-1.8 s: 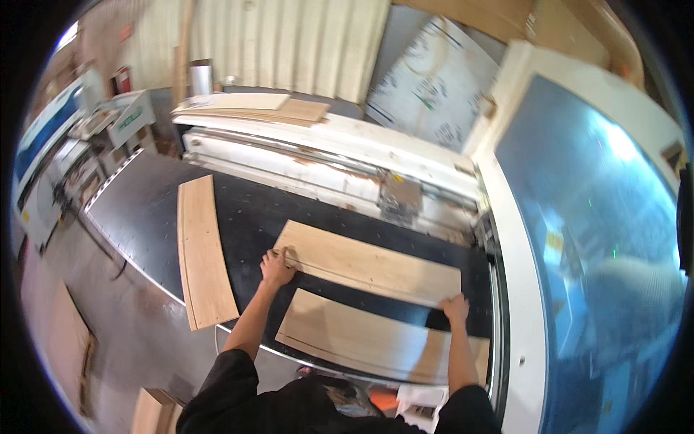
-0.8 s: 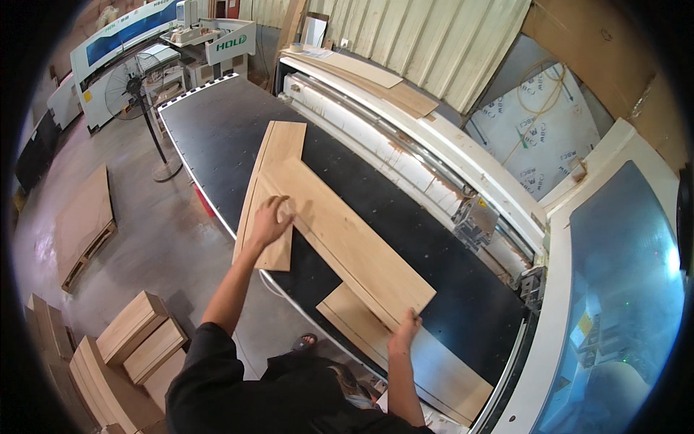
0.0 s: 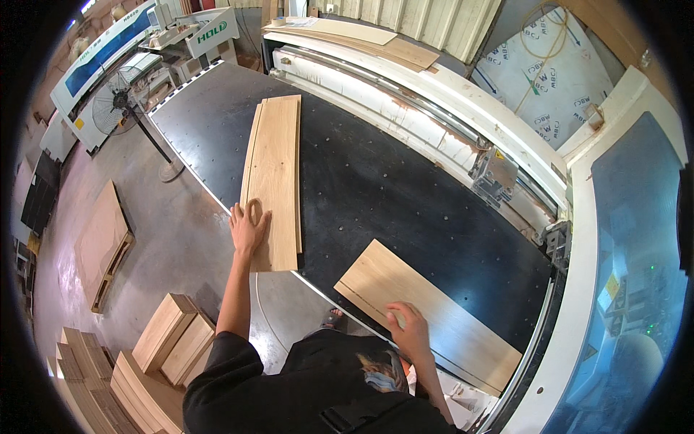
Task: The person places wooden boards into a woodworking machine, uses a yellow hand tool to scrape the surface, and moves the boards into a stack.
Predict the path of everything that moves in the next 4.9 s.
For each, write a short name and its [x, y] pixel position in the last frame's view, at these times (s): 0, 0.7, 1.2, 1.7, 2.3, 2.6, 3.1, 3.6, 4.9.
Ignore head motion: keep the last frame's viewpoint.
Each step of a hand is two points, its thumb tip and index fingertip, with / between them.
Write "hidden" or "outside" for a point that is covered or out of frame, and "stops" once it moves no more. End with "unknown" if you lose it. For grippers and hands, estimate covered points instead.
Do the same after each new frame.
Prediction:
grooved light wood board: [432, 315] [450, 303] [494, 248] [518, 240] [517, 240] [515, 240] [515, 228] [516, 240] [545, 267]
left hand: [268, 213]/[252, 200] [264, 197]/[251, 183] [408, 226]/[410, 194] [451, 220]/[456, 201] [454, 221]/[457, 202] [456, 221]/[459, 202] [459, 222]/[461, 203] [454, 222]/[459, 202] [448, 242]/[451, 221]
right hand: [388, 317]/[389, 306] [427, 334]/[435, 316] [486, 271]/[495, 258] [513, 267]/[530, 274] [513, 267]/[537, 275] [514, 270]/[538, 279] unknown

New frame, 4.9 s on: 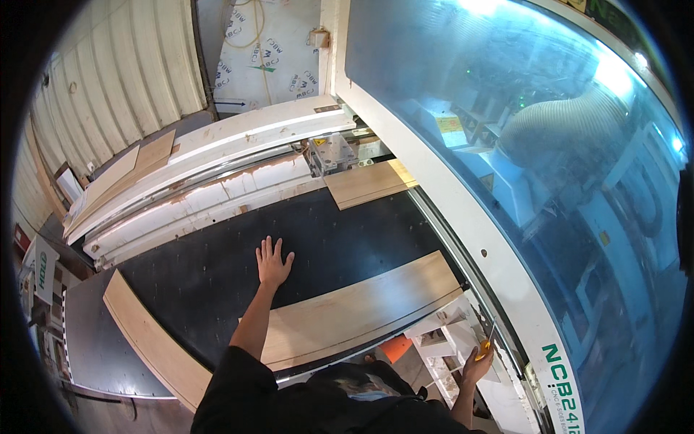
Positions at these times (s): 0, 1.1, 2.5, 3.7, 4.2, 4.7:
yellow air blow gun: [484, 348] [376, 352] [358, 360] [384, 335] [388, 328] [384, 333]
left hand: [292, 255]/[278, 239] [330, 285]/[319, 264] unknown
right hand: [476, 347]/[491, 344] [371, 360]/[374, 357] [350, 373]/[358, 365] [372, 340]/[385, 348] [375, 333]/[388, 336] [372, 338]/[386, 343]

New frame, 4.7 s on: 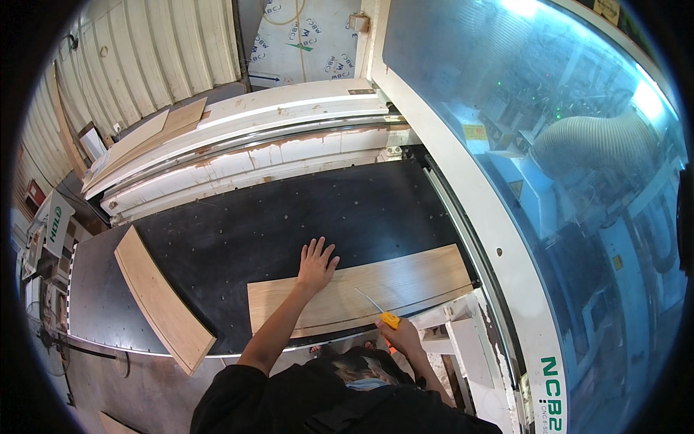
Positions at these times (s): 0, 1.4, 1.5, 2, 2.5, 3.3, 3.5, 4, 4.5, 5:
left hand: [337, 259]/[332, 245] [341, 271]/[330, 274] [342, 272]/[330, 275] [341, 271]/[330, 275] [343, 277]/[335, 274] [345, 278]/[342, 270] [346, 280]/[345, 270] [345, 279]/[345, 268] [338, 272]/[343, 266] [337, 270]/[342, 264]

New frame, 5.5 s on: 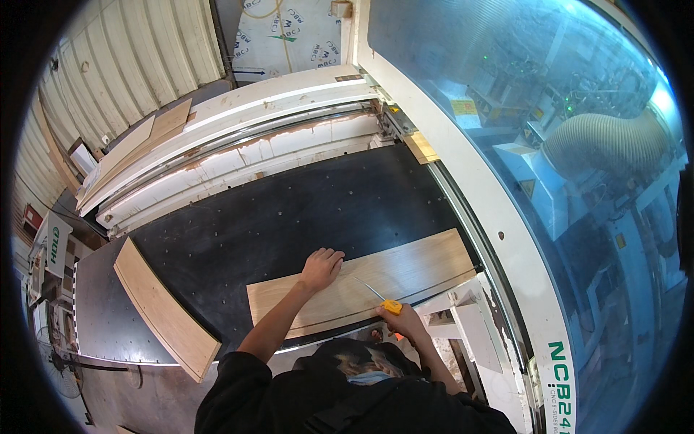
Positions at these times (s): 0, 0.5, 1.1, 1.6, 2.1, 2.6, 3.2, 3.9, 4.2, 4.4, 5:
grooved light wood board: [421, 148] [421, 148] [421, 148] [421, 148] [421, 148] [357, 154] [332, 198] [306, 228] [271, 259] [233, 271] [154, 305]
yellow air blow gun: [391, 306] [390, 306] [430, 294] [445, 304] [459, 304] [473, 300] hidden hidden hidden hidden [488, 326]
left hand: [340, 262]/[342, 256] [341, 262]/[342, 257] [340, 262]/[341, 256] [340, 262]/[341, 256] [344, 261]/[344, 256] [363, 173]/[358, 157] [332, 229]/[329, 211] [235, 262]/[221, 256] [190, 295]/[181, 298] [177, 300]/[161, 300] [174, 326]/[158, 327]
right hand: [377, 310]/[388, 318] [377, 310]/[390, 318] [417, 291]/[418, 302] [432, 301]/[432, 309] [447, 299]/[445, 312] [462, 302]/[464, 306] [489, 299]/[502, 295] [420, 207]/[432, 204] [389, 224]/[393, 230] [342, 245]/[342, 246] [317, 305]/[318, 299]

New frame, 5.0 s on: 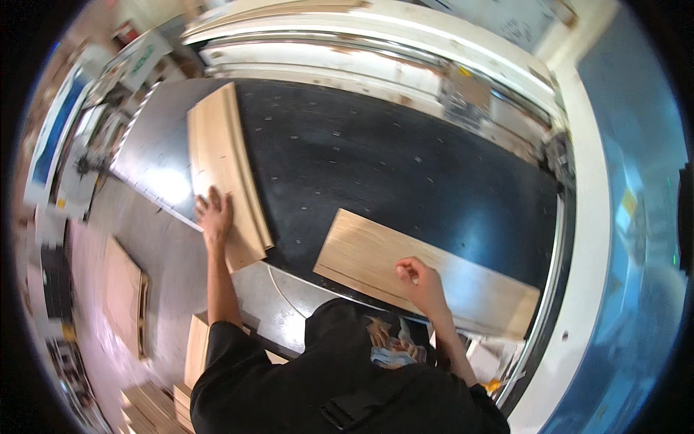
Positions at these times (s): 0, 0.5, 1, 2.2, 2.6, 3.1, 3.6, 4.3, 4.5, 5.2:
grooved light wood board: [428, 277] [437, 265] [494, 164] [506, 164] [502, 164] [510, 165] [544, 193] [544, 193] [544, 193] hidden
left hand: [228, 197]/[210, 189] [309, 202]/[303, 178] [415, 164]/[421, 146] [435, 156]/[428, 133] [438, 156]/[431, 131] [432, 156]/[428, 133] [435, 143]/[427, 122] [442, 269]/[456, 252] [410, 344]/[431, 340] [368, 331]/[370, 328]
right hand: [395, 273]/[398, 266] [429, 288]/[439, 266] [501, 184]/[512, 177] [513, 191]/[540, 194] [513, 191]/[541, 193] [511, 191]/[538, 195] [474, 225]/[493, 220] [371, 328]/[388, 330] [352, 354]/[366, 357] [276, 388]/[276, 385]

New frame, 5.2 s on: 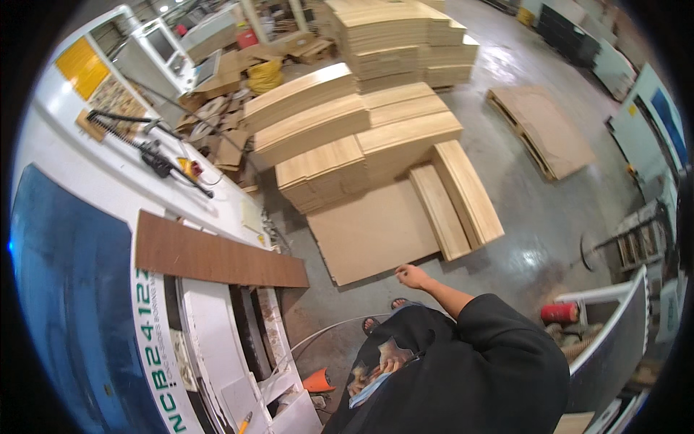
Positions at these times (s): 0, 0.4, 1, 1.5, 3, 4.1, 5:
bundle of grooved wood boards: [439, 212] [439, 212] [439, 212] [439, 212] [435, 226] [432, 409] outside
left hand: [357, 378]/[356, 379] [287, 292]/[288, 294] [387, 288]/[387, 286] [427, 217]/[425, 217] [419, 195]/[416, 205] [491, 402]/[481, 404] outside
right hand: [397, 278]/[398, 274] [450, 322]/[448, 329] [448, 313]/[448, 314] [472, 275]/[470, 277] [455, 245]/[455, 263] [309, 400]/[320, 400] [280, 392]/[290, 397]

